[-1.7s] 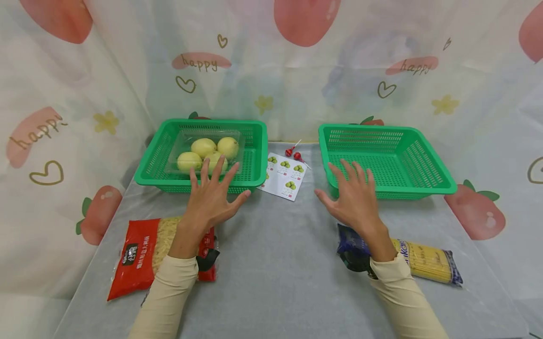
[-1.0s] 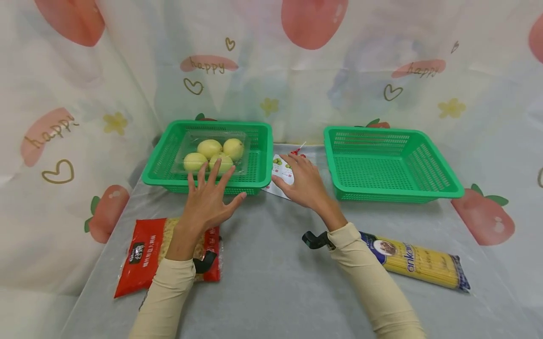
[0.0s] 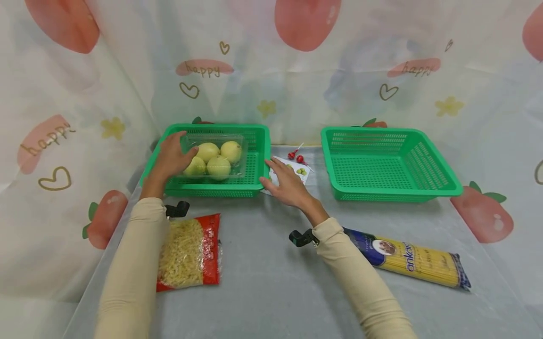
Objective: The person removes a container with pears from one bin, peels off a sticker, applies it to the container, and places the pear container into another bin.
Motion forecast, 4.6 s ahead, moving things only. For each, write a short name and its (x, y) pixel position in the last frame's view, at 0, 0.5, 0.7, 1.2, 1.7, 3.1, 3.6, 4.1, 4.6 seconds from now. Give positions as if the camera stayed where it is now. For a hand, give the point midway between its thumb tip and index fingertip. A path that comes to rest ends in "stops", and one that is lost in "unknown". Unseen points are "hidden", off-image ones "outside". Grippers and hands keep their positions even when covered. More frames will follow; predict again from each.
clear plastic container of pears: (211, 157) (214, 158) (218, 157) (218, 158) (222, 153) (273, 146) (319, 142) (353, 144) (324, 179)
left hand: (191, 138) (185, 153) (196, 154) (185, 146) (183, 145) (232, 136) (278, 132) (311, 131) (279, 166)
right hand: (264, 169) (264, 169) (264, 170) (265, 170) (267, 173) (332, 183) (403, 193) stops

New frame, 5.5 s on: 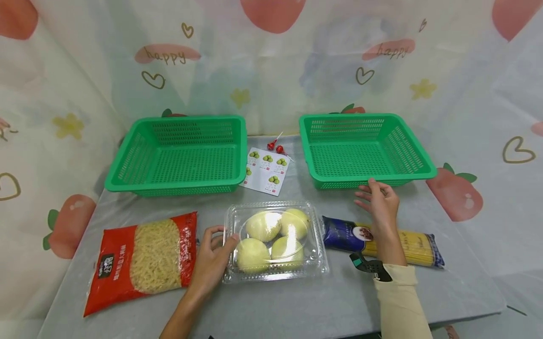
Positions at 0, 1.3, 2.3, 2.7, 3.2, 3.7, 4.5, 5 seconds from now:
white pear label sticker: (273, 185) (273, 185) (273, 184) (271, 176) (268, 178) (265, 233) stops
right hand: (374, 181) (276, 180) (279, 178) (277, 172) (274, 167) (268, 219) (266, 231) (265, 239)

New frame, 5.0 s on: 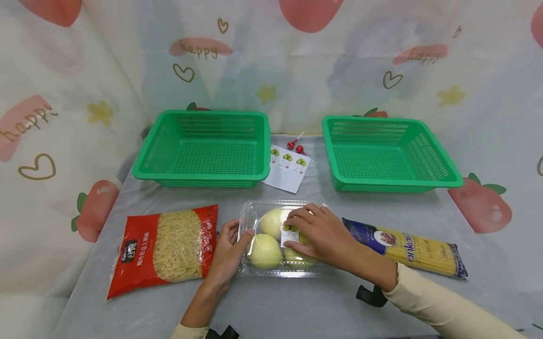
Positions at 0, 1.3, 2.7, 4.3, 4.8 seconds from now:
clear plastic container of pears: (287, 239) (287, 239) (287, 233) (373, 142) (387, 141)
white pear label sticker: (289, 234) (291, 234) (290, 226) (375, 131) (393, 133)
left hand: (249, 227) (249, 225) (245, 216) (330, 126) (357, 124)
right hand: (289, 237) (315, 228) (353, 218) (402, 185) (401, 183)

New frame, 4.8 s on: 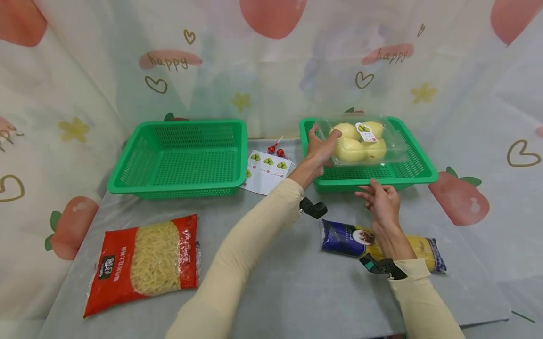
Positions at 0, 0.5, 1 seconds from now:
clear plastic container of pears: (361, 141) (360, 149) (358, 153)
white pear label sticker: (366, 133) (364, 143) (359, 146)
left hand: (330, 126) (334, 135) (332, 139)

